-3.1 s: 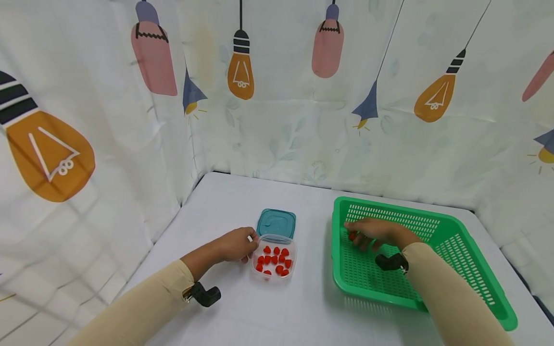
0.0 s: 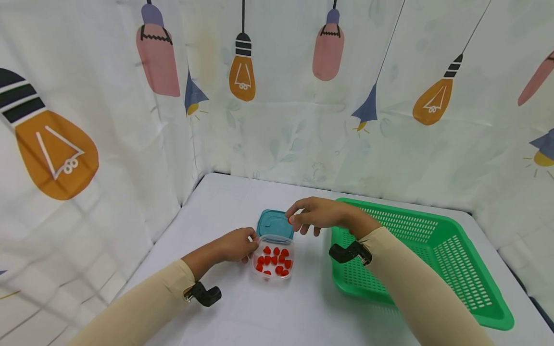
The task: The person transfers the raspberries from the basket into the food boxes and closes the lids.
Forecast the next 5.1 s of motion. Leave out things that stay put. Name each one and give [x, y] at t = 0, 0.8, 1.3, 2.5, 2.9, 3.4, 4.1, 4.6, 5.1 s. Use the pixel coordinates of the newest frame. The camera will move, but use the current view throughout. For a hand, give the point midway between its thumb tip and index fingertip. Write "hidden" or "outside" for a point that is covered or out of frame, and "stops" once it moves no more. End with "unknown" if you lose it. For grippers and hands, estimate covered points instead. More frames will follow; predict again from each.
red raspberry: [359, 237] [359, 237] [359, 237] [359, 237] [359, 237] [360, 237] [357, 231] [345, 222] [346, 219]
right hand: [280, 223] [278, 234] [304, 224] [350, 231] [350, 235] [354, 236] [349, 223] [339, 220] [336, 221]

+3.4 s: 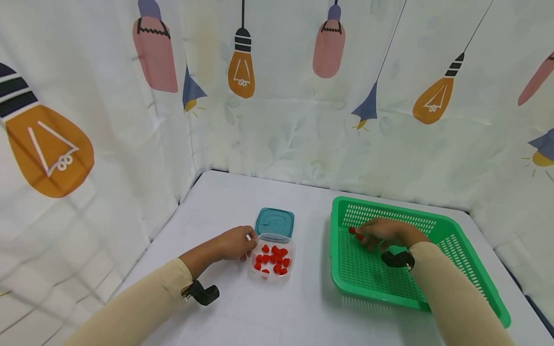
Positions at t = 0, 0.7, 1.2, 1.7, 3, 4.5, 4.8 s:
red raspberry: [359, 236] [356, 230] [345, 221] [346, 218] [300, 220] hidden hidden
right hand: [352, 235] [348, 223] [338, 219] [336, 221] [292, 221] [332, 214] [343, 222]

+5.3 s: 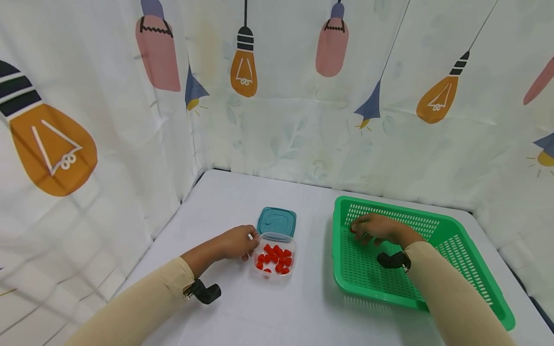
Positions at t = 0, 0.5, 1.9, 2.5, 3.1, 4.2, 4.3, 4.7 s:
red raspberry: [353, 230] [352, 231] [347, 222] [344, 212] [325, 211] hidden hidden hidden
right hand: [346, 230] [346, 231] [341, 223] [338, 214] [317, 212] [279, 230] [280, 228] [288, 219]

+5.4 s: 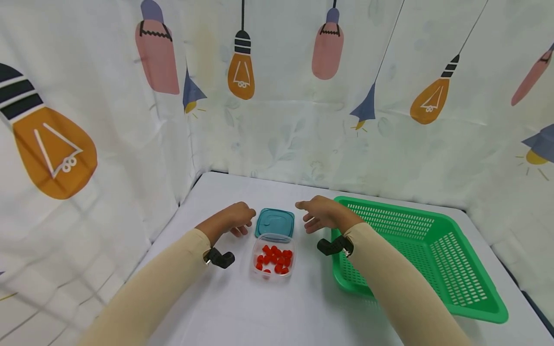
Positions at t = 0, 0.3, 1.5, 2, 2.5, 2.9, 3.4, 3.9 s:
teal square lid: [275, 225] [275, 225] [277, 224] [280, 220] [283, 215] stops
left hand: [243, 217] [246, 211] [253, 212] [256, 208] [257, 205] [256, 206] [255, 202] [255, 207]

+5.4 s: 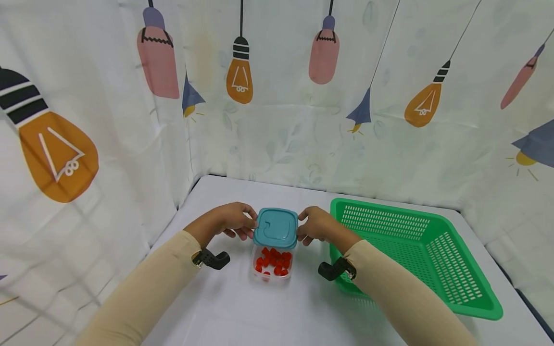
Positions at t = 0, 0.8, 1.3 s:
teal square lid: [276, 229] [274, 240] hidden
right hand: [289, 228] [286, 240] unknown

